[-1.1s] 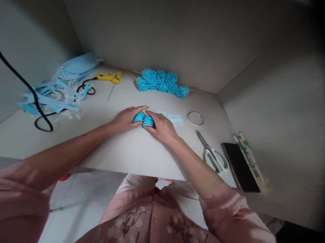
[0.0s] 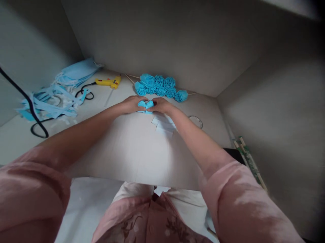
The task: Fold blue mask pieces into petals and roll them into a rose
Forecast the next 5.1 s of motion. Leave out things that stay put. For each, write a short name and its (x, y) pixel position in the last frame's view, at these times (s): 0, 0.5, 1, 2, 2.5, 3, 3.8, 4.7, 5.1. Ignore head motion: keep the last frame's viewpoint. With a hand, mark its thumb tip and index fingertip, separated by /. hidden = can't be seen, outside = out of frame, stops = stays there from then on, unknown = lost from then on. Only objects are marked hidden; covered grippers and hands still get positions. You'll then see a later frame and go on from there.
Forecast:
left hand: (146, 109)/(148, 100) (145, 99)/(146, 93) (148, 108)/(150, 108) (142, 94)/(146, 91) (113, 78)/(119, 78) unknown
right hand: (148, 110)/(150, 107) (149, 104)/(149, 98) (151, 104)/(148, 102) (152, 104)/(149, 104) (130, 74)/(123, 59) (126, 112)/(120, 99) (144, 79)/(134, 80) (145, 78)/(138, 79) (175, 110)/(169, 107)

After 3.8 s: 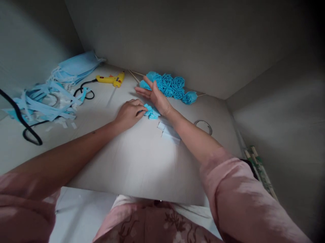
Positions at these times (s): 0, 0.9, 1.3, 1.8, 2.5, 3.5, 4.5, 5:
light blue mask piece: (170, 129) (170, 129) (170, 129) (181, 133) (192, 126) (177, 129) stops
left hand: (143, 111)/(148, 112) (143, 111)/(147, 112) (143, 111)/(148, 108) (155, 131)/(161, 129) (190, 126)/(185, 111) (177, 127)/(170, 106) (178, 125)/(172, 121) (181, 131)/(176, 121)
right hand: (152, 79)/(139, 79) (153, 78)/(144, 78) (185, 115)/(178, 111) (189, 132)/(185, 132) (212, 136)/(205, 124) (188, 136)/(182, 122) (180, 134)/(177, 130) (182, 131)/(180, 130)

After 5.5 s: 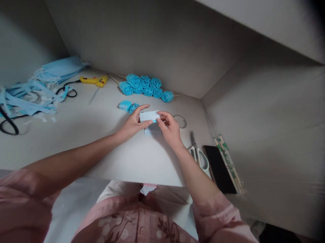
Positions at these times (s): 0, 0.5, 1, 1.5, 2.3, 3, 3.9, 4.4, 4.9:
light blue mask piece: (149, 117) (150, 119) (154, 114) (152, 116) (149, 115) (151, 118) (155, 117) (155, 126) (154, 124)
left hand: (152, 120)/(149, 106) (150, 121)/(150, 107) (155, 122)/(153, 123) (153, 120)/(149, 125) (151, 118)/(146, 125) (152, 121)/(148, 128) (151, 118)/(149, 125) (152, 124)/(150, 130) (151, 122)/(148, 128)
right hand: (157, 119)/(157, 114) (152, 122)/(154, 110) (155, 120)/(157, 109) (158, 118)/(158, 110) (153, 124)/(150, 124) (155, 120)/(156, 117) stops

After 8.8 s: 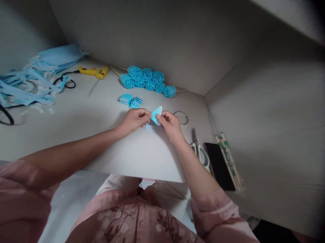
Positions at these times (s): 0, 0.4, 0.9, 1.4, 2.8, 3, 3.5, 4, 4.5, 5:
right hand: (156, 115)/(158, 120) (156, 114)/(159, 120) (157, 114)/(158, 120) (155, 116)/(158, 121) (159, 113)/(158, 120) (156, 115)/(157, 120) (157, 113)/(157, 119) (156, 115)/(157, 118) (155, 119)/(151, 116) (153, 117)/(155, 118)

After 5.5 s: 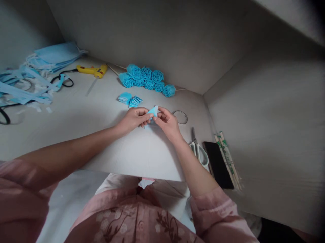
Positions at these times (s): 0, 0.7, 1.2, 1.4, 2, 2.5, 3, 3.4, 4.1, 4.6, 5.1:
light blue mask piece: (153, 112) (152, 119) (153, 118) (152, 117) (151, 116) (148, 113) (153, 120) (158, 130) (156, 122) (159, 133) (159, 134)
thin roll of tape: (180, 117) (180, 117) (180, 117) (180, 117) (180, 117) (178, 120) (177, 123) (166, 126) (166, 116) (170, 119) (172, 124)
left hand: (154, 116)/(148, 120) (155, 120)/(149, 123) (155, 116)/(150, 121) (154, 115)/(149, 120) (154, 117)/(149, 120) (151, 114)/(148, 116) (153, 121)/(152, 122) (158, 132)/(157, 134) (155, 123)/(153, 126) (156, 133)/(160, 135) (158, 134)/(160, 137)
right hand: (152, 117)/(153, 108) (156, 115)/(155, 116) (157, 116)/(153, 116) (158, 115)/(152, 114) (154, 116)/(153, 108) (173, 109)/(169, 101) (177, 127)/(176, 126) (170, 132)/(166, 130) (195, 151)/(196, 145) (175, 129)/(168, 136) (193, 131)/(189, 142)

